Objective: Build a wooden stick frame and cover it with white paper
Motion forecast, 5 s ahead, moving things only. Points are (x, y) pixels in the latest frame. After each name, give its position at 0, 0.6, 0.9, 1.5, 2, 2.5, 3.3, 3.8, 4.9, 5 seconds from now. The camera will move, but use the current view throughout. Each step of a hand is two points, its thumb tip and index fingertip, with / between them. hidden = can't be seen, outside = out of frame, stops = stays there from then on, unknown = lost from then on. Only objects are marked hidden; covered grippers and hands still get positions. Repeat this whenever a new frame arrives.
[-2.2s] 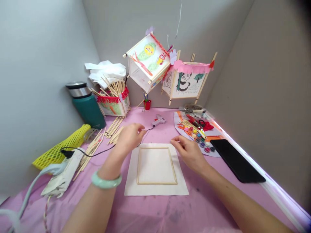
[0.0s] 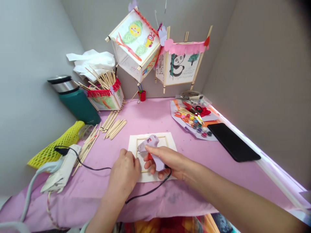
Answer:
lavender hot glue gun: (151, 146) (151, 147) (151, 147) (151, 147) (151, 147) (160, 147) (177, 158) (163, 147) (153, 148) (153, 148)
left hand: (135, 157)/(134, 162) (135, 158)/(134, 163) (135, 157)/(135, 163) (135, 158)/(134, 163) (135, 158)/(134, 163) (135, 157)/(134, 162) (134, 155)/(133, 160) (144, 136)/(146, 136) (144, 136)/(146, 139) (144, 136)/(146, 139)
right hand: (145, 145)/(144, 159) (145, 145)/(144, 160) (145, 144)/(146, 160) (146, 145)/(147, 160) (146, 145)/(146, 160) (157, 144)/(155, 161) (175, 157)/(171, 174) (169, 154)/(170, 154) (169, 152)/(162, 152) (169, 152)/(162, 152)

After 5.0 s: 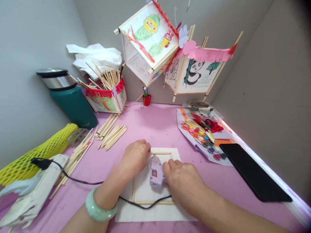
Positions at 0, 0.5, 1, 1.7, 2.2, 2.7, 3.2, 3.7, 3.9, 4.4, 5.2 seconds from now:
lavender hot glue gun: (156, 171) (157, 170) (157, 172) (181, 165) (189, 161) (191, 194) (184, 201) (181, 197) (180, 195) (176, 194) (172, 189)
left hand: (146, 151)/(148, 154) (147, 151)/(148, 154) (147, 151)/(148, 154) (147, 152)/(150, 155) (147, 152)/(150, 155) (147, 183)/(151, 186) (146, 205)/(151, 206) stops
right hand: (176, 177)/(167, 174) (173, 178)/(167, 173) (176, 179)/(169, 175) (176, 173)/(177, 177) (179, 169)/(177, 170) (186, 205)/(188, 225) (179, 205)/(185, 232) (177, 195)/(182, 229) (174, 194)/(181, 227) (172, 192)/(180, 224) (167, 185)/(183, 211)

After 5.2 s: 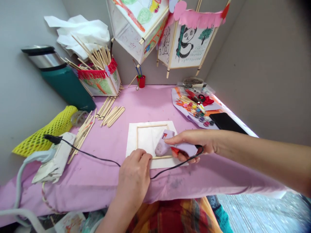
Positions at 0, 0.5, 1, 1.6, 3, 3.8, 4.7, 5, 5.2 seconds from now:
lavender hot glue gun: (167, 143) (165, 142) (170, 144) (176, 147) (148, 142) (158, 140) stops
left hand: (147, 159)/(152, 159) (148, 159)/(152, 159) (146, 160)/(152, 160) (147, 159)/(152, 163) (156, 152)/(157, 148) (164, 139)/(165, 147) stops

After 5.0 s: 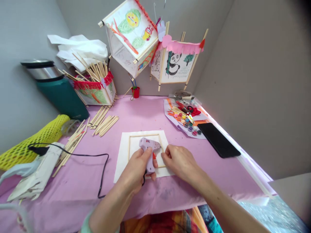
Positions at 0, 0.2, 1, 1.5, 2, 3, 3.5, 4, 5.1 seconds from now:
lavender hot glue gun: (149, 147) (149, 147) (149, 146) (147, 142) (133, 135) (96, 128) stops
white paper sheet: (136, 146) (136, 146) (136, 146) (136, 146) (136, 146) (136, 146) (146, 152) (147, 150) (146, 148)
left hand: (155, 147)/(155, 154) (155, 146)/(155, 155) (156, 146)/(156, 151) (153, 143)/(155, 148) (140, 139)/(137, 141) (120, 140)/(123, 133) (126, 128)/(129, 125) (123, 128)/(125, 131) (128, 151)/(135, 146)
right hand: (166, 153)/(167, 158) (166, 152)/(167, 158) (165, 153)/(166, 157) (166, 153)/(167, 157) (165, 153)/(167, 158) (168, 149)/(165, 153) (165, 132)/(161, 130) (163, 129)/(162, 131) (164, 146)/(159, 141)

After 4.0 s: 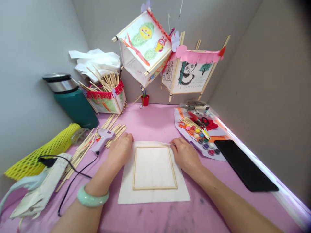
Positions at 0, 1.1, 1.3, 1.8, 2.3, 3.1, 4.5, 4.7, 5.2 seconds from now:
left hand: (130, 141)/(132, 143) (133, 169)/(141, 163) (133, 169)/(141, 163) (135, 167)/(139, 150) (134, 168)/(137, 150) (141, 199)/(143, 198) (156, 200)/(162, 187) (159, 198)/(162, 185) (159, 198)/(162, 186)
right hand: (173, 145)/(172, 147) (175, 166)/(169, 159) (174, 166)/(169, 159) (176, 161)/(169, 148) (179, 163)/(172, 152) (178, 190)/(176, 195) (169, 178)/(170, 182) (170, 175)/(169, 176) (167, 188)/(162, 188)

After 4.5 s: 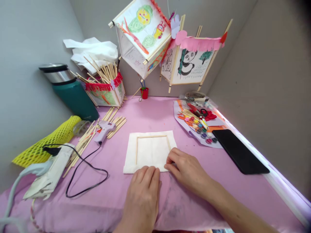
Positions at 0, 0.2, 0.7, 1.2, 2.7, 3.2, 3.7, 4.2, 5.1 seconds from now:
lavender hot glue gun: (104, 129) (104, 129) (104, 129) (104, 129) (104, 129) (104, 129) (104, 129) (101, 122) (197, 199)
left hand: (157, 182)/(162, 171) (159, 180)/(162, 170) (159, 181)/(161, 170) (159, 181)/(161, 169) (163, 210)/(173, 203) (168, 212)/(178, 208) (117, 141)/(116, 137) (100, 131)/(94, 127) (146, 168)/(148, 168)
right hand: (168, 164)/(169, 167) (170, 161)/(168, 161) (167, 172)/(162, 173) (182, 170)/(171, 165) unknown

